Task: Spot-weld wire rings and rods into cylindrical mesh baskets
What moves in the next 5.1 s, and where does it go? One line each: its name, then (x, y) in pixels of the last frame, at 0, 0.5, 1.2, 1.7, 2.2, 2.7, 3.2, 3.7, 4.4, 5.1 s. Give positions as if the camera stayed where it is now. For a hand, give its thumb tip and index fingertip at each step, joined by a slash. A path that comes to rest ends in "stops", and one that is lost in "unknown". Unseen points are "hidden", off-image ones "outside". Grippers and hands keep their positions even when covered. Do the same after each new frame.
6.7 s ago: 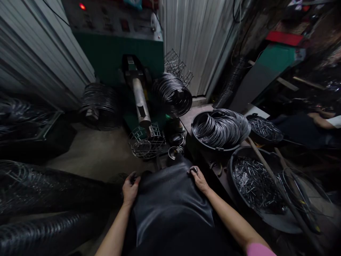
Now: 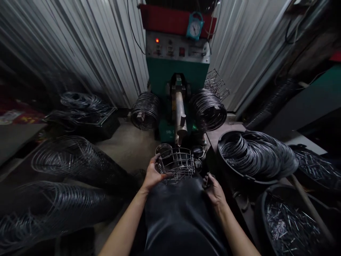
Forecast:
cylindrical wire mesh basket: (175, 164) (176, 164) (180, 171) (178, 172) (177, 172) (177, 170) (176, 162) (176, 157) (174, 157) (177, 154)
handful of short metal rods: (208, 180) (200, 178) (187, 174) (184, 177) hidden hidden hidden hidden hidden hidden
left hand: (171, 172)/(159, 154) (175, 172)/(168, 153) (176, 178)/(173, 158) (173, 179)/(172, 158) (171, 180)/(171, 158) (171, 177)/(171, 156) (172, 167)/(171, 148) (177, 159)/(174, 141) (174, 151)/(173, 140) (173, 151)/(175, 140)
right hand: (209, 174)/(208, 174) (197, 181)/(193, 177) (184, 175)/(182, 174) (181, 177)/(177, 176) (179, 184)/(175, 180) (182, 181)/(174, 176) (182, 170)/(175, 166) (183, 159)/(177, 156) stops

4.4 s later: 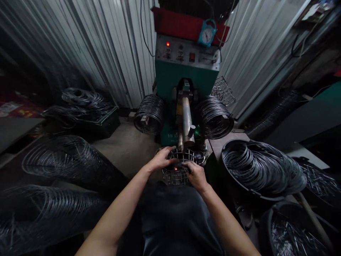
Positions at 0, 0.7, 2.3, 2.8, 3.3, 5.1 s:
cylindrical wire mesh basket: (176, 166) (180, 163) (179, 155) stops
right hand: (188, 170)/(180, 165) (188, 169)/(181, 164) (191, 158)/(187, 154) (190, 160)/(186, 156) (191, 157)/(187, 154) (221, 201)/(220, 199)

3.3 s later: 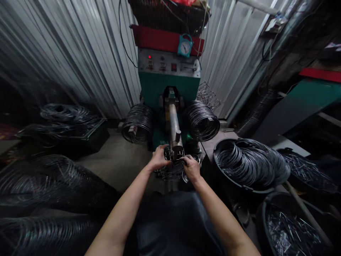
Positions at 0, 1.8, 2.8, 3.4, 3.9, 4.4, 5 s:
cylindrical wire mesh basket: (172, 161) (172, 163) (176, 184) (175, 184) (180, 185) (178, 191) (174, 185)
handful of short metal rods: hidden (216, 206) (214, 199) (206, 205) (188, 186) (186, 194) hidden
left hand: (170, 162)/(168, 146) (165, 168)/(163, 146) (170, 195)/(161, 169) (170, 193)/(163, 168) (177, 196)/(175, 171) (174, 198)/(171, 172) (170, 194)/(166, 169)
right hand: (183, 162)/(178, 159) (216, 201)/(216, 200) (214, 191)/(214, 188) (202, 205)/(200, 201) (185, 188)/(186, 186) (184, 195)/(177, 193) (181, 195)/(174, 191)

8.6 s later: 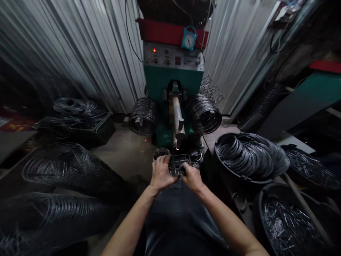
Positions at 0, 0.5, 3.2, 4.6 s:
cylindrical wire mesh basket: (178, 166) (179, 165) (175, 147) (162, 168)
left hand: (175, 176)/(172, 156) (173, 171)/(171, 153) (165, 132)/(166, 134) (124, 177)/(122, 177)
right hand: (182, 173)/(179, 169) (182, 175)/(175, 170) (178, 134)/(180, 135) (171, 163)/(175, 167)

